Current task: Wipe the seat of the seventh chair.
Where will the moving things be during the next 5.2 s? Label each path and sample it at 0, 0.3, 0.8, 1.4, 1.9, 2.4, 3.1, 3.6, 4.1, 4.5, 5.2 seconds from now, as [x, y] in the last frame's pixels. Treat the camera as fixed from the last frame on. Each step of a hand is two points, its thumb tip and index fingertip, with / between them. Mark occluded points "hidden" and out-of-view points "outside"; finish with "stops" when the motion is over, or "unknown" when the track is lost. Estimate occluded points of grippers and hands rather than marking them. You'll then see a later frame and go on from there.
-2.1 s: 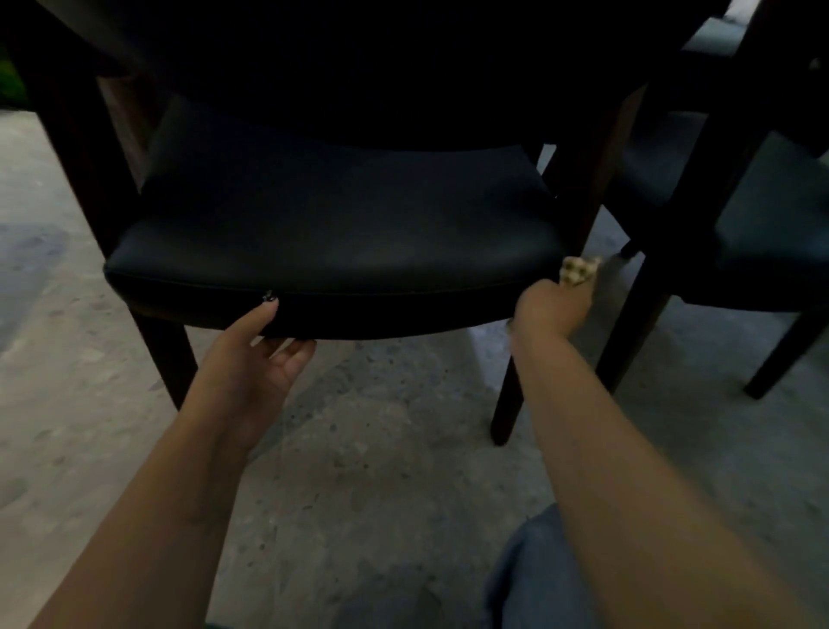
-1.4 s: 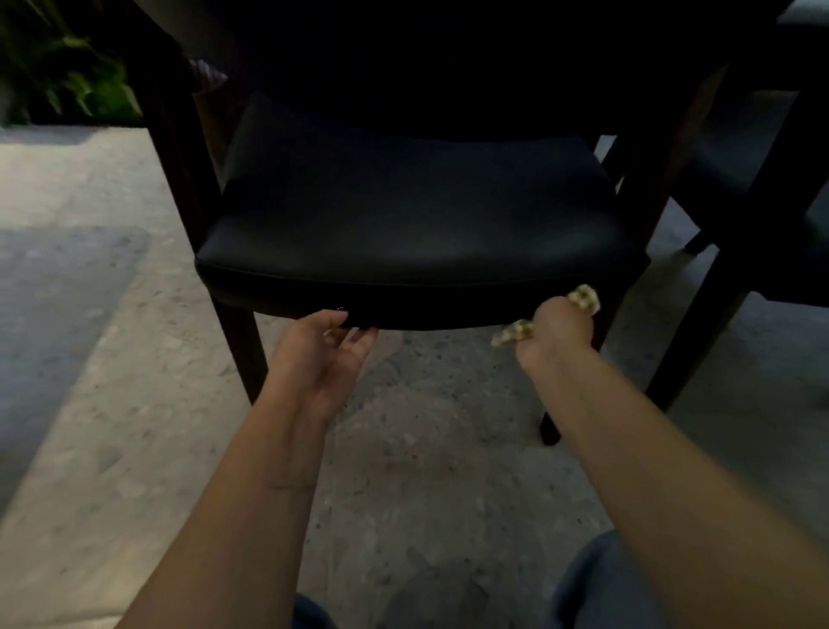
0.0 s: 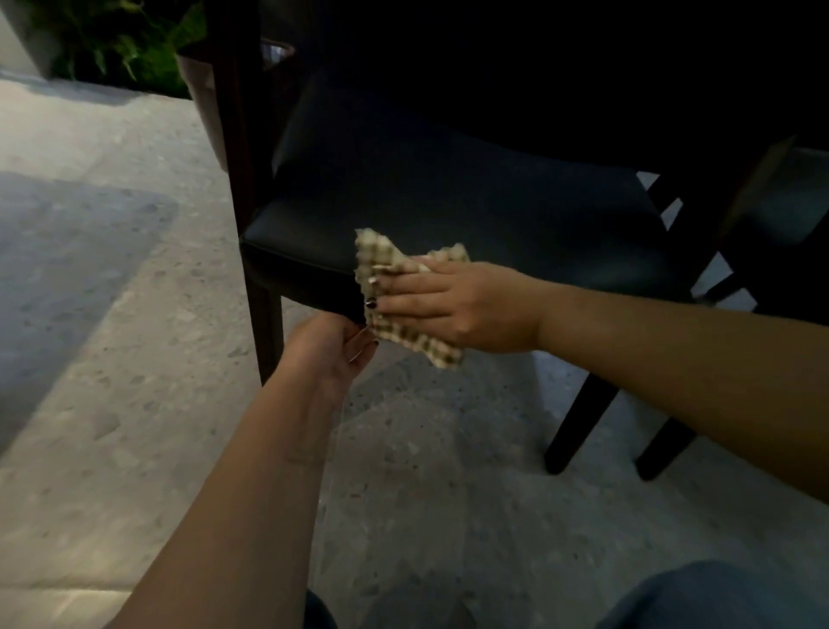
checkered cleaning cloth: [404, 292] [565, 324] [305, 175] [209, 86] outside [232, 150] [514, 264] [783, 270] outside [775, 183] [683, 178]
left hand: [358, 329]/[366, 306] [352, 337]/[356, 306] [304, 316]/[309, 291] [252, 326]/[244, 284] [258, 312]/[242, 266] [264, 297]/[246, 260] [414, 292]/[409, 236] [626, 293]/[632, 235] [613, 303]/[610, 253] [607, 302]/[611, 251] [617, 300]/[615, 251]
right hand: [432, 318]/[398, 314] [574, 343]/[541, 317] [322, 143]/[298, 156] [224, 95]/[218, 50] [163, 77]/[204, 58] [255, 169]/[209, 163] [556, 303]/[520, 234] [790, 299]/[789, 272] outside [739, 202]/[714, 198] [736, 172]/[710, 149]

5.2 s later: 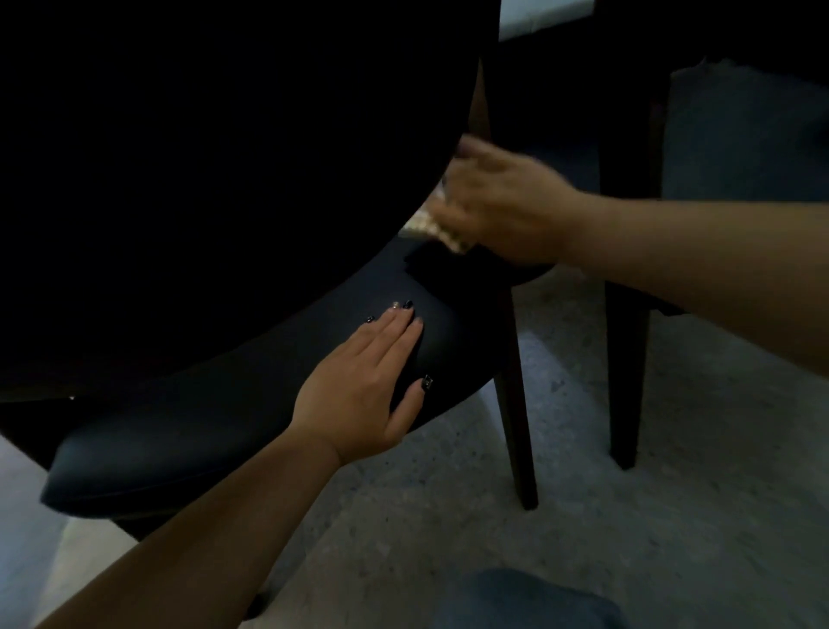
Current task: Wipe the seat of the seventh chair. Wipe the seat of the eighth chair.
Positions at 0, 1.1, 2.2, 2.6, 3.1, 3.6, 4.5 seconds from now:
checkered cleaning cloth: [434, 228] hidden outside outside [75, 81] [136, 105] [217, 202]
left hand: [420, 378]/[410, 322] [401, 352]/[427, 284] outside outside outside [72, 199]/[87, 202] [131, 303]/[149, 244]

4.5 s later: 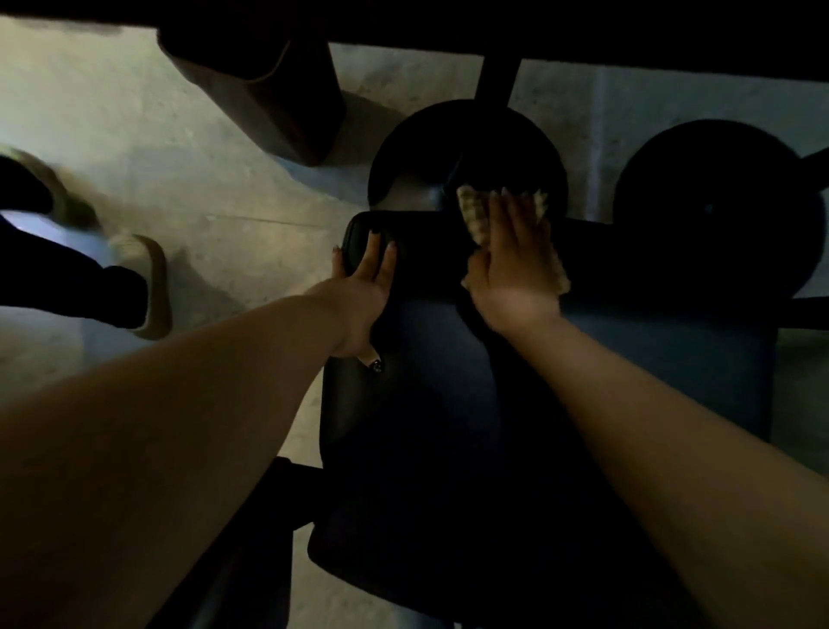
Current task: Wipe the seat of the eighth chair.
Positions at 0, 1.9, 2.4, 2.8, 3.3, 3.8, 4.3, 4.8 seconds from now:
checkered cleaning cloth: [503, 227] [546, 262] [511, 293] [502, 332] [491, 382] [606, 262] [748, 276] [635, 367]
left hand: [377, 365]/[389, 243] [366, 364]/[385, 231] [369, 362]/[384, 232] [361, 359]/[381, 232] [434, 360]/[463, 256] stops
right hand: [477, 253]/[491, 201] [539, 291]/[546, 241] [523, 311]/[506, 290] unknown

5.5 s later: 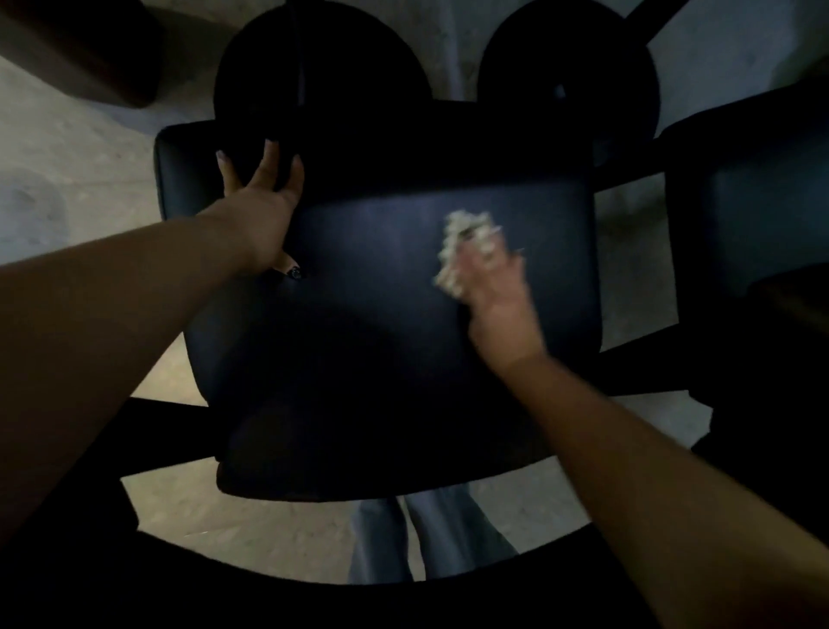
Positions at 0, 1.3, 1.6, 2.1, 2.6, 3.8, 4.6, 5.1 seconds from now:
checkered cleaning cloth: [469, 250] [494, 284] [528, 274] [538, 135] [540, 286] [437, 376] [434, 361] [413, 375]
left hand: [293, 274]/[284, 154] [520, 331]/[478, 226] [499, 226]/[521, 229] [532, 153]/[514, 111] [533, 338]/[587, 301] [346, 418]/[345, 298] [338, 421]/[332, 313] [327, 429]/[334, 317]
right hand: [489, 307]/[473, 254] [518, 278]/[524, 214] [627, 244]/[632, 167] [719, 306]/[729, 271] [685, 302]/[682, 300] [444, 406]/[451, 362] [431, 381]/[443, 332] [416, 412]/[408, 397]

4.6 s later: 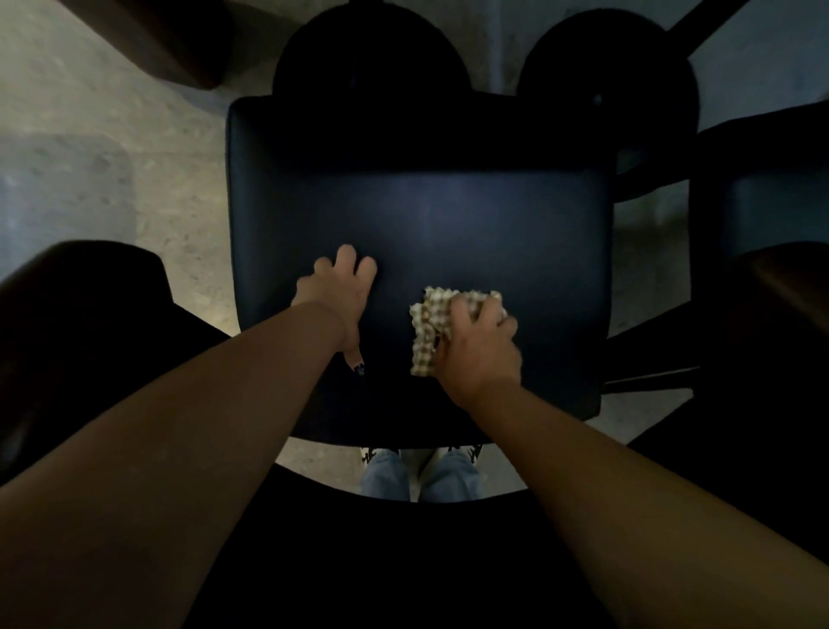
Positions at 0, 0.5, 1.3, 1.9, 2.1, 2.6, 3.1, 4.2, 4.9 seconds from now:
checkered cleaning cloth: [448, 324] [427, 334] [479, 186] [497, 145] [346, 311] [426, 323] [472, 351] [409, 260] [407, 216]
left hand: [357, 367]/[361, 271] [347, 370]/[363, 275] [330, 345]/[346, 253] [323, 343]/[341, 264] [325, 338]/[342, 264] [321, 331]/[339, 259] [318, 310]/[341, 259] [324, 328]/[342, 256] [332, 289]/[331, 162]
right hand: [443, 342]/[458, 299] [427, 367]/[421, 355] [488, 211]/[500, 183] [508, 169]/[525, 135] [354, 322]/[343, 300] [412, 367]/[415, 340] [462, 367]/[485, 341] [427, 265]/[428, 249] [427, 231]/[421, 206]

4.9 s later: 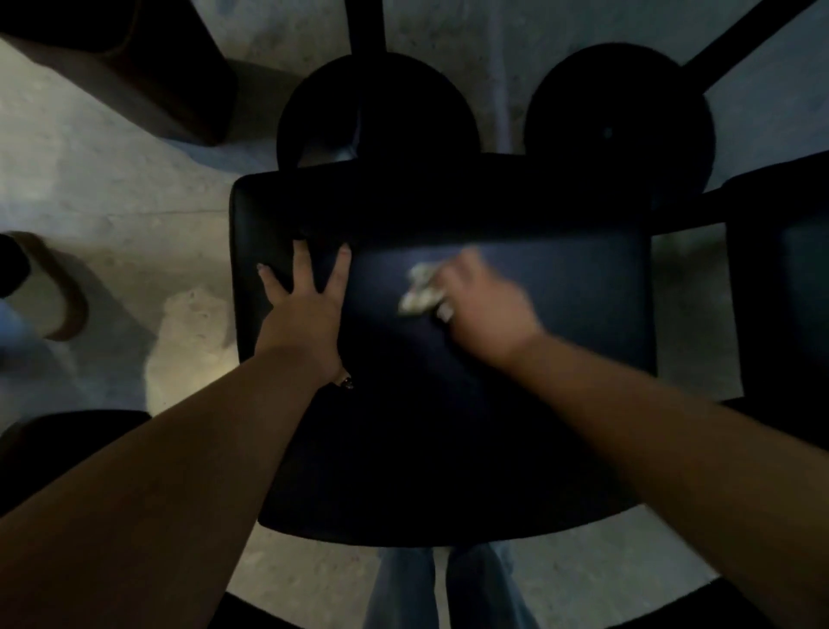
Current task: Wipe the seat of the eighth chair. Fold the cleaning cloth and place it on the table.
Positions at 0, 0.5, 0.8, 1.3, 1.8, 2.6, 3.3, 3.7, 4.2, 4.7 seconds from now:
checkered cleaning cloth: [426, 292] [429, 284] [387, 247] [436, 306] [549, 264] [442, 337] [607, 428] hidden hidden hidden
left hand: [348, 376]/[343, 242] [342, 367]/[335, 259] [337, 358]/[335, 261] [342, 369]/[336, 260] [340, 369]/[334, 259] [345, 419]/[320, 305] [522, 373]/[552, 378] unknown
right hand: [449, 307]/[442, 280] [446, 297]/[441, 277] [401, 279]/[407, 248] [438, 336]/[455, 310] [549, 296]/[567, 274] [458, 355]/[460, 338] [627, 368]/[580, 377] unknown

